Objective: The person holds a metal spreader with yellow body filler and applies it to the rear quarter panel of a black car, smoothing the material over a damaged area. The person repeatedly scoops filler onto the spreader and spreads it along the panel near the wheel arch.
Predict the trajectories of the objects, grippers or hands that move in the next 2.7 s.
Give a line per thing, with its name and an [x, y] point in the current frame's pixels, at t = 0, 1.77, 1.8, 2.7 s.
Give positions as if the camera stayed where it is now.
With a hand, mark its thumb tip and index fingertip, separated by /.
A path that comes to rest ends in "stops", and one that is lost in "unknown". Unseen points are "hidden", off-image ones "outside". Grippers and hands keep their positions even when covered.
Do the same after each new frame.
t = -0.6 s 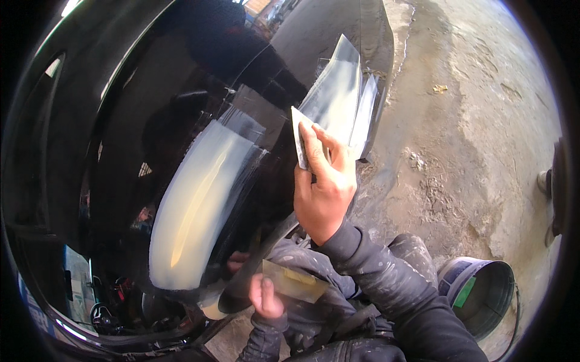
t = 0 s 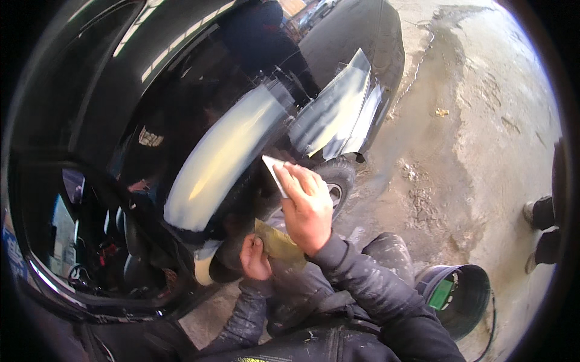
rectangular metal filler spreader: [277, 176] [339, 86] [334, 92] [369, 70]
flat plate with yellow filler blob: [279, 243] [290, 257] stops
left hand: [257, 240]/[262, 236] [266, 248]/[271, 243] [266, 247]/[270, 243] [263, 248]/[267, 248]
right hand: [295, 196]/[286, 165] [351, 108]/[343, 79] [346, 115]/[338, 85] [377, 84]/[371, 67]

